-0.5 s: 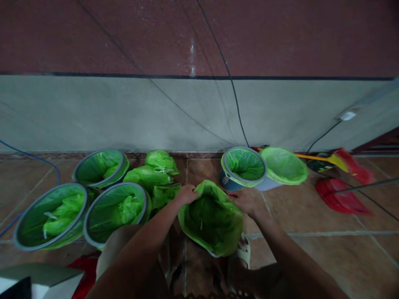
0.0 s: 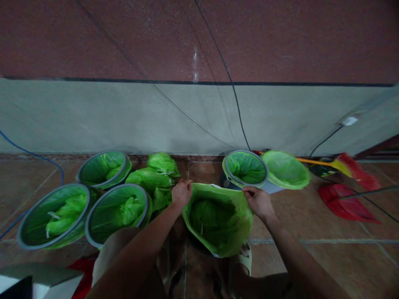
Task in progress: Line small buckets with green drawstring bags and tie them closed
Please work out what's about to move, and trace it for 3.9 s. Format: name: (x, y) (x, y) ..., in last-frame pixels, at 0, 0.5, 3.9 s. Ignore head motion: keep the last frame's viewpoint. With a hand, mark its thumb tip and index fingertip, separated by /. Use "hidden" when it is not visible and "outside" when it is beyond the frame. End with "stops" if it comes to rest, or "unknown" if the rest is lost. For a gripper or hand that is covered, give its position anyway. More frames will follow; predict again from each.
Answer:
left hand: (189, 185)/(192, 182) (210, 249)/(216, 233) (189, 193)/(189, 196)

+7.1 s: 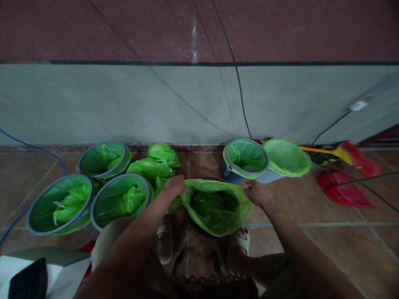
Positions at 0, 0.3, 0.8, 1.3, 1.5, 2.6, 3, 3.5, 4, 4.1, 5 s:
green drawstring bag: (216, 206) (217, 207) (215, 204) (205, 208) (208, 206) (209, 211) (209, 216) (208, 209) (206, 208) (206, 209) (208, 213)
left hand: (184, 186)/(183, 182) (189, 186)/(187, 183) (188, 179)/(188, 180) (194, 179)/(195, 180) (198, 180)/(198, 181) (219, 192)/(220, 195) (225, 210)/(221, 214) (213, 181)/(211, 190) (211, 185)/(213, 185) (211, 186)/(212, 188) (216, 191)/(216, 192)

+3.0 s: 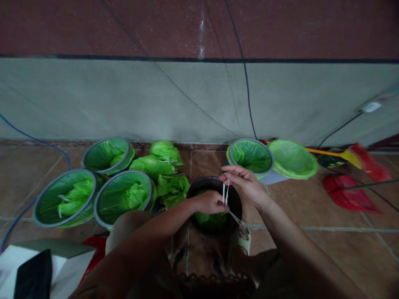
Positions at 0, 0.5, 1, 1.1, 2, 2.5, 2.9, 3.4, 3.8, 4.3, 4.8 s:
green drawstring bag: (211, 216) (210, 209) (208, 208) (208, 209) (210, 213) (210, 214) (210, 210) stops
left hand: (227, 210)/(224, 214) (216, 181)/(214, 190) (214, 184)/(216, 184) (214, 185)/(214, 187) (219, 191)/(218, 192) (220, 191)/(219, 189) (215, 186)/(215, 187) (210, 185)/(207, 189) (215, 173)/(214, 183) (221, 190)/(219, 189) (220, 185)/(218, 189)
right hand: (226, 175)/(222, 170) (221, 182)/(220, 176) (220, 187)/(214, 186) (220, 186)/(215, 184) (223, 187)/(216, 188) (219, 193)/(216, 195) (226, 182)/(225, 184) (237, 184)/(237, 188) (222, 183)/(223, 189) (219, 185)/(221, 192) (219, 188)/(215, 186)

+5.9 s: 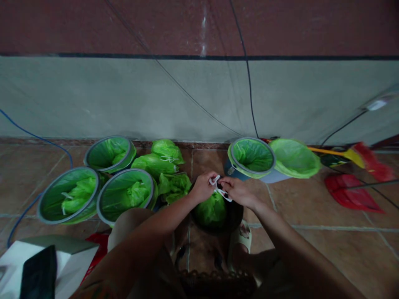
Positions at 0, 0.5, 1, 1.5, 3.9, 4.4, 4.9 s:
green drawstring bag: (211, 208) (211, 208) (213, 205) (213, 216) (157, 145) stops
green drawstring bag: (174, 184) (174, 184) (174, 184) (174, 184) (174, 184) (177, 159) (196, 177)
left hand: (216, 183)/(219, 182) (218, 184)/(218, 187) (207, 185)/(208, 189) (215, 213)/(216, 204) (164, 151)/(158, 137) (159, 149)/(164, 146) (159, 141)/(161, 140)
right hand: (221, 185)/(218, 189) (220, 186)/(219, 191) (235, 185)/(231, 187) (218, 204)/(214, 204) unknown

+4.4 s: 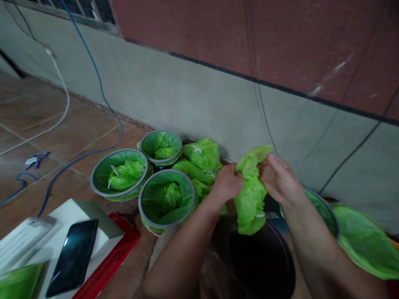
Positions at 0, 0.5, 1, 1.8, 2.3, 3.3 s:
green drawstring bag: (251, 191) (254, 214) (291, 231) (286, 211) (308, 199) (272, 201)
left hand: (241, 175)/(247, 173) (242, 165)/(241, 164) (291, 231)/(280, 207) (291, 201)/(279, 195) (273, 193)/(269, 174) (273, 195)/(273, 191)
right hand: (263, 157)/(255, 156) (292, 228)/(282, 225) (329, 228)/(316, 226) (375, 240)/(371, 241) unknown

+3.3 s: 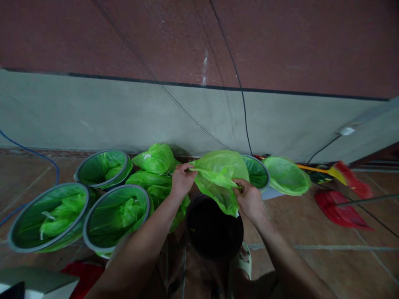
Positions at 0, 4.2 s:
green drawstring bag: (221, 177) (247, 205)
left hand: (197, 173)/(196, 169) (158, 198)/(165, 189)
right hand: (235, 187)/(231, 182) outside/(317, 286)

